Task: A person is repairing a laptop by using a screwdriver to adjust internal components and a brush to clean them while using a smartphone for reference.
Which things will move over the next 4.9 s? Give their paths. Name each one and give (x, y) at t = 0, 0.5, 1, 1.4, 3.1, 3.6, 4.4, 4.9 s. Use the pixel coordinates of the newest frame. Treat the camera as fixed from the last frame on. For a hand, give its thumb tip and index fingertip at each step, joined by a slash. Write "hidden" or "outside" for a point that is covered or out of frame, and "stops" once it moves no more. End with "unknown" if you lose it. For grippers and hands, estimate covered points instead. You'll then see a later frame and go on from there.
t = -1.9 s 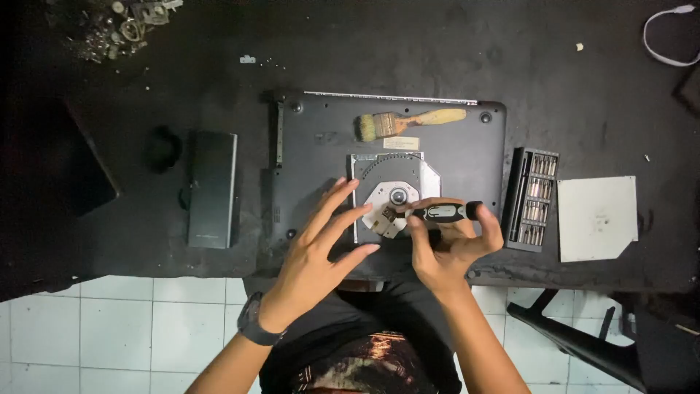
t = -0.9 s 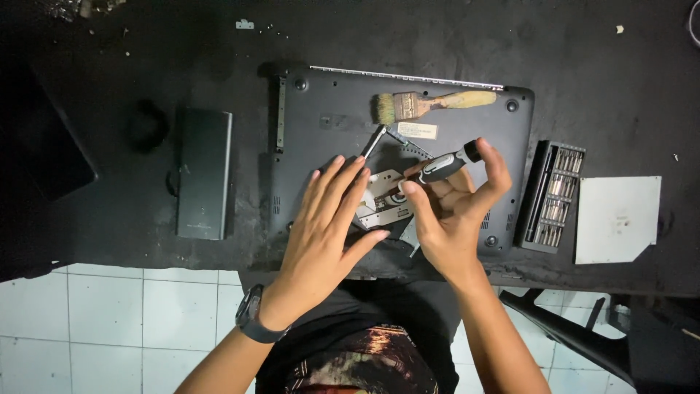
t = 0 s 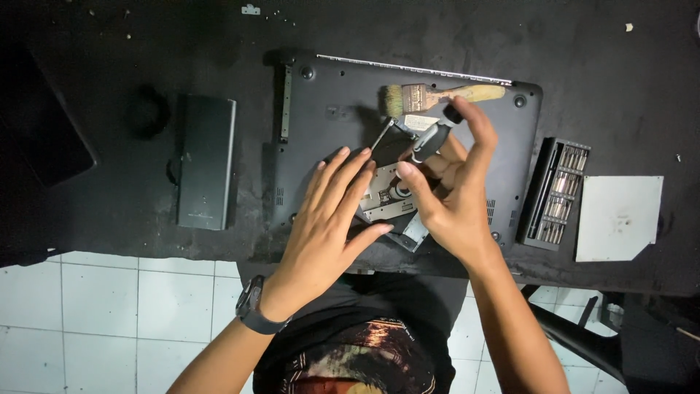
black and white screwdriver: (431, 141) (411, 319) (380, 297) (294, 299) (257, 293) (260, 299) (381, 335) (367, 347)
small metal screwdriver bit: hidden hidden (425, 337) (576, 293) hidden hidden hidden hidden
small metal screwdriver bit: hidden hidden hidden hidden hidden (610, 211) (445, 342) (443, 358)
left hand: (391, 227)/(376, 166) (412, 319)/(417, 304) (362, 289)/(367, 273) (281, 287)/(296, 280) (247, 282)/(268, 282) (253, 283)/(270, 284) (373, 343)/(366, 321) (358, 356)/(350, 333)
right hand: (404, 163)/(457, 107) (414, 346)/(441, 309) (443, 352)/(433, 352) (585, 315)/(583, 298) (571, 217)/(592, 222) (613, 224)/(615, 217) (474, 352)/(465, 344) (451, 362)/(447, 357)

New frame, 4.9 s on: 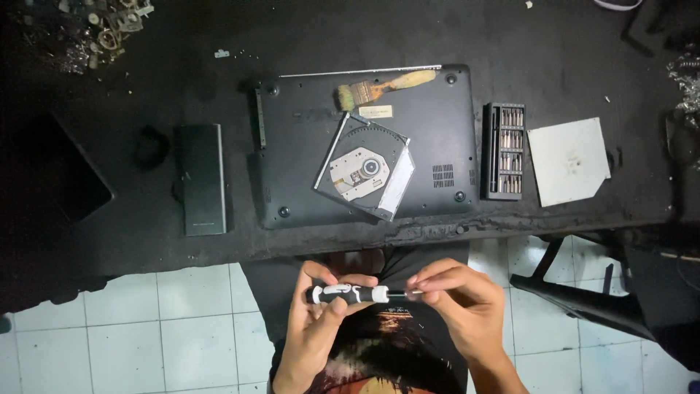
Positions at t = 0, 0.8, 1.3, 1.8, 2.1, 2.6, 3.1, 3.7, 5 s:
black and white screwdriver: (348, 293) (342, 289) (417, 216) (391, 126) (399, 129) (399, 143) (394, 131) (391, 130) (403, 151)
small metal screwdriver bit: (416, 292) (404, 287) (377, 218) (353, 158) (355, 164) (355, 168) (353, 166) (353, 168) (356, 171)
left hand: (339, 298)/(334, 288) (337, 290)/(326, 287) (355, 227)/(328, 185) (344, 190)/(334, 147) (346, 177)/(334, 146) (346, 176)/(335, 146) (346, 176)/(334, 147) (347, 177)/(342, 153) (345, 186)/(345, 185)
right hand: (423, 294)/(419, 291) (402, 291)/(398, 283) (398, 239)/(398, 232) (376, 142)/(412, 85) (386, 145)/(424, 96) (384, 161)/(422, 117) (381, 148)/(416, 97) (376, 149)/(408, 95) (387, 168)/(431, 127)

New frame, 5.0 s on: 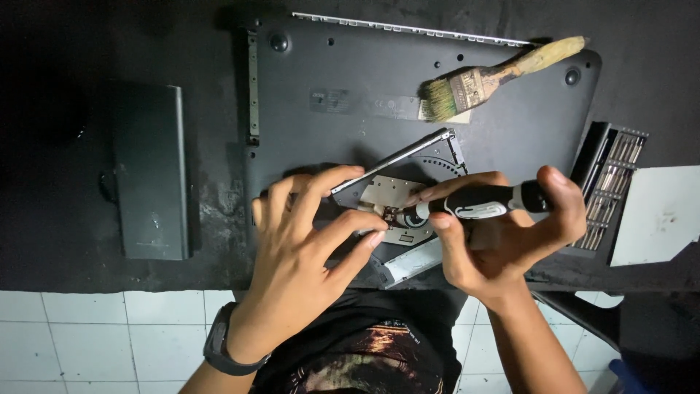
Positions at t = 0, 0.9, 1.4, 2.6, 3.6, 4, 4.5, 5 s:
black and white screwdriver: (481, 202) (472, 215) (469, 221) (465, 228) (464, 228) (470, 226) (477, 228) (467, 228)
left hand: (378, 234)/(379, 232) (377, 234)/(376, 230) (375, 234)/(374, 230) (376, 234)/(369, 231) stops
right hand: (446, 216)/(546, 184) (433, 222)/(447, 206) (427, 214)/(517, 226) (436, 206)/(521, 231) (428, 213)/(517, 238) (421, 222)/(436, 203) (432, 222)/(441, 205) (539, 231)/(438, 210)

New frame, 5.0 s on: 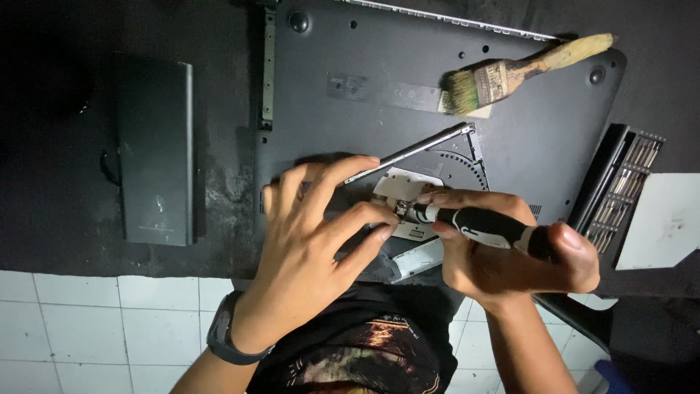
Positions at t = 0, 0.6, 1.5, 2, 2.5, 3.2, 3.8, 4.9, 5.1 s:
black and white screwdriver: (486, 227) (492, 230) (665, 386) (470, 342) (461, 324) (461, 326) (478, 346) outside outside
small metal screwdriver bit: (404, 210) (405, 210) (496, 271) (421, 346) (417, 328) (415, 330) hidden (551, 316) (500, 295)
left hand: (388, 228)/(378, 223) (387, 228)/(379, 224) (398, 254)/(387, 226) unknown
right hand: (561, 233)/(456, 207) (440, 220)/(452, 201) (556, 284)/(635, 316) (453, 330)/(489, 306) (447, 310)/(476, 284) (446, 311)/(475, 284) (448, 329)/(506, 319) (626, 311)/outside (549, 277)/outside

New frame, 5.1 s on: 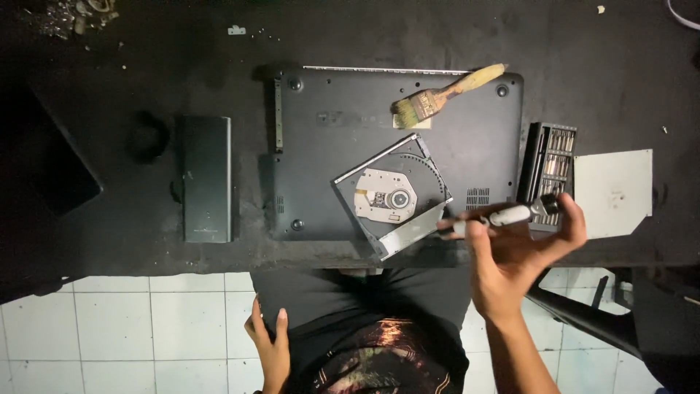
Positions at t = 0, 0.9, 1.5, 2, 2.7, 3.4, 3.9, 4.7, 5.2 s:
black and white screwdriver: (507, 217) (538, 138) (539, 144) stops
wooden paintbrush: (447, 94) (447, 94) (457, 102) (496, 173) (445, 183) (464, 170) (464, 191) (474, 193) (462, 204)
black smartphone: (57, 153) (57, 153) (26, 154) (41, 148) outside outside outside outside outside
left hand: (279, 311)/(257, 299) (241, 316)/(222, 312) (57, 159)/outside (79, 138)/outside outside outside (60, 210)/outside (19, 226)/outside outside
right hand: (473, 218)/(557, 203) (531, 148)/(545, 97) (479, 106)/(489, 87) (516, 164)/(508, 158) (451, 183)/(452, 181) (473, 167)/(476, 152) (472, 191)/(473, 191) (487, 194)/(496, 182) (475, 208)/(480, 202)

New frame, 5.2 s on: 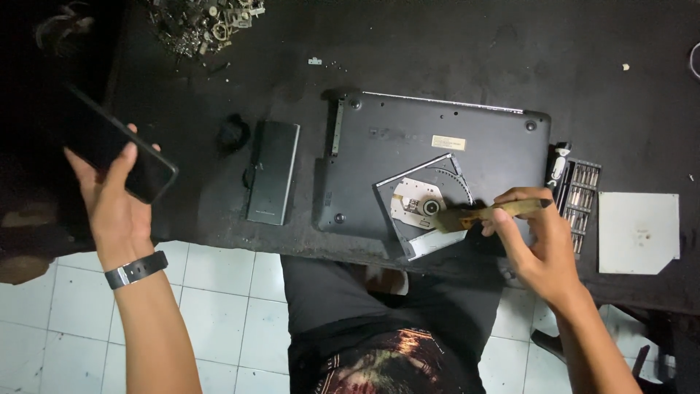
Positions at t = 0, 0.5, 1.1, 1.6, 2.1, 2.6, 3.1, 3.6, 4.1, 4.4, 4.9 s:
wooden paintbrush: (488, 213) (498, 212) (504, 201) (508, 209) (486, 221) (509, 213) (503, 219) (504, 223) (505, 201) (507, 195) (504, 195)
black smartphone: (114, 144) (126, 142) (135, 138) (134, 138) (133, 139) (136, 137) (135, 137) (136, 141) (135, 141) (131, 141) (89, 149)
left hand: (132, 149)/(72, 125) (118, 147)/(108, 128) (101, 145)/(119, 117) (115, 148)/(111, 124) (81, 144)/(107, 111) (135, 153)/(122, 116) (108, 147)/(113, 123) (115, 142)/(115, 126) (95, 144)/(118, 116) (88, 143)/(109, 114) (36, 155)/(69, 126)
right hand: (499, 214)/(504, 210) (510, 211)/(517, 203) (519, 197)/(524, 188) (523, 209)/(535, 203) (498, 220)/(500, 212) (526, 212)/(536, 203) (519, 218)/(530, 210) (519, 223)/(530, 213) (518, 198)/(531, 192) (521, 194)/(534, 185) (518, 197)/(530, 184)

